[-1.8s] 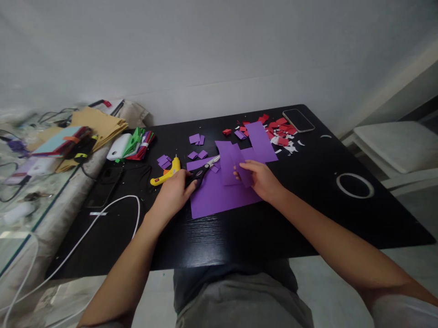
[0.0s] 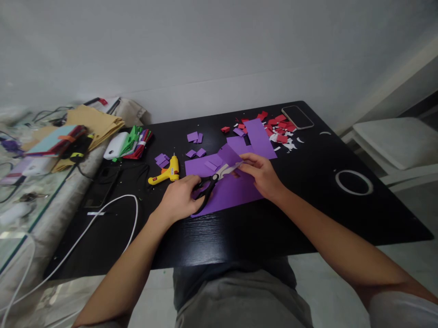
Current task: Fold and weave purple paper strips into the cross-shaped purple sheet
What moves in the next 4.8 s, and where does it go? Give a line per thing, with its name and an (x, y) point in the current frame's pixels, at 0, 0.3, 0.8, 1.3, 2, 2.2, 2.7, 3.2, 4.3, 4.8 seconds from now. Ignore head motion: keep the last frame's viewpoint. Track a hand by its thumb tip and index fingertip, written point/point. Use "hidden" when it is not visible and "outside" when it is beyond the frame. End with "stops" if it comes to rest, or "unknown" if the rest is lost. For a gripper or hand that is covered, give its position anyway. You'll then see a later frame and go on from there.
black-handled scissors: (214, 178) (215, 178) (214, 177) (214, 177) (206, 166) (206, 166) (207, 171) (213, 177) stops
small purple paper piece: (230, 158) (230, 158) (230, 158) (230, 158) (231, 165) (230, 168) (229, 165) (231, 164) stops

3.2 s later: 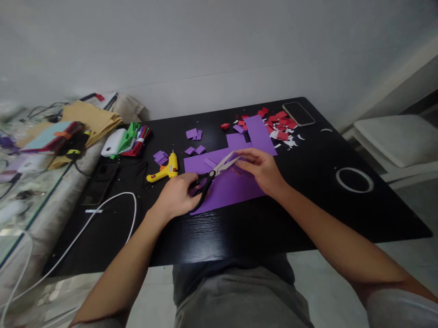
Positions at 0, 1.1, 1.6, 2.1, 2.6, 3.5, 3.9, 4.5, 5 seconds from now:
black-handled scissors: (212, 174) (213, 174) (213, 175) (214, 174) (214, 175) (214, 174) (214, 174) (214, 174) (207, 166)

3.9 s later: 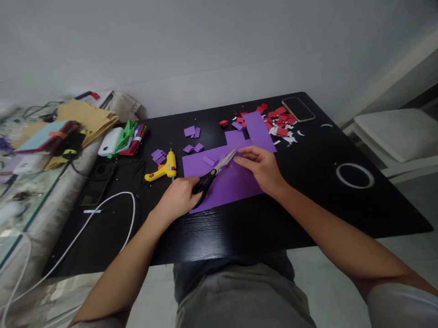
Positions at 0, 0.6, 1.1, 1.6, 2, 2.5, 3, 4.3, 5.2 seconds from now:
black-handled scissors: (213, 172) (213, 172) (206, 164) (204, 165) (205, 165) (211, 170) (214, 172) stops
small purple paper piece: (231, 159) (231, 159) (233, 156) (230, 155) (234, 145) (229, 147) stops
left hand: (205, 189)/(198, 194) (204, 189)/(198, 195) (201, 185)/(193, 192) (209, 184)/(194, 185) (203, 184)/(192, 187) (203, 189)/(197, 189) (204, 191)/(199, 191) (204, 190)/(199, 192) (206, 190)/(200, 194)

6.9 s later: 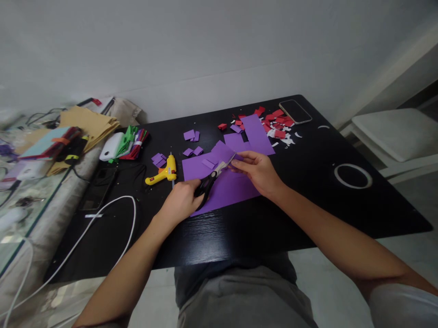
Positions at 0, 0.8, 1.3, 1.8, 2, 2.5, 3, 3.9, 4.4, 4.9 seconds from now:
black-handled scissors: (214, 175) (214, 174) (213, 174) (214, 173) (213, 173) (213, 174) (213, 173) (204, 166) (214, 175) (214, 177)
left hand: (206, 191)/(201, 196) (202, 191)/(200, 194) (205, 190)/(201, 192) (204, 190)/(201, 192) (202, 191)/(200, 194) (201, 192)/(200, 194) (205, 191)/(200, 196) (206, 184)/(192, 190) (209, 191)/(200, 196) (207, 194)/(200, 197)

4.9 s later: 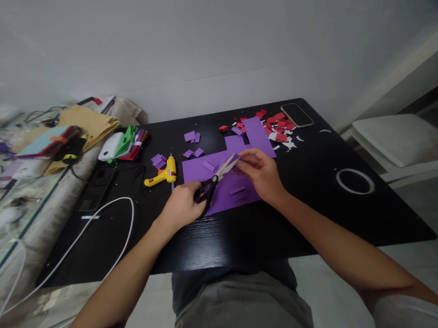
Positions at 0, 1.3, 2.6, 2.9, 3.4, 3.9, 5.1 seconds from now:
black-handled scissors: (214, 179) (214, 178) (209, 172) (204, 165) (204, 169) stops
small purple paper piece: (233, 161) (233, 161) (233, 164) (231, 165) (225, 174) (217, 187) (227, 171)
left hand: (207, 196)/(199, 200) (203, 195)/(199, 200) (201, 190)/(194, 198) (199, 182)/(192, 182) (197, 181)/(195, 181) (215, 192)/(213, 194) (170, 178)/(165, 170)
right hand: (235, 162)/(240, 157) (235, 162)/(241, 157) (234, 163)/(241, 158) (232, 166)/(238, 161) (224, 179)/(229, 171) (217, 192)/(222, 182) (228, 173)/(230, 170)

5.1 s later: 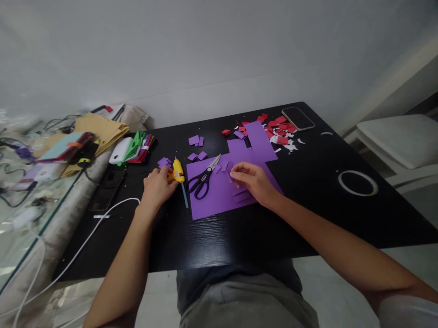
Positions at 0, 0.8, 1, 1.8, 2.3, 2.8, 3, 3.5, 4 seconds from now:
yellow hot glue gun: (175, 172) (189, 173) (192, 173) (198, 178) (199, 177) (200, 177) (200, 177) (200, 179) (205, 183)

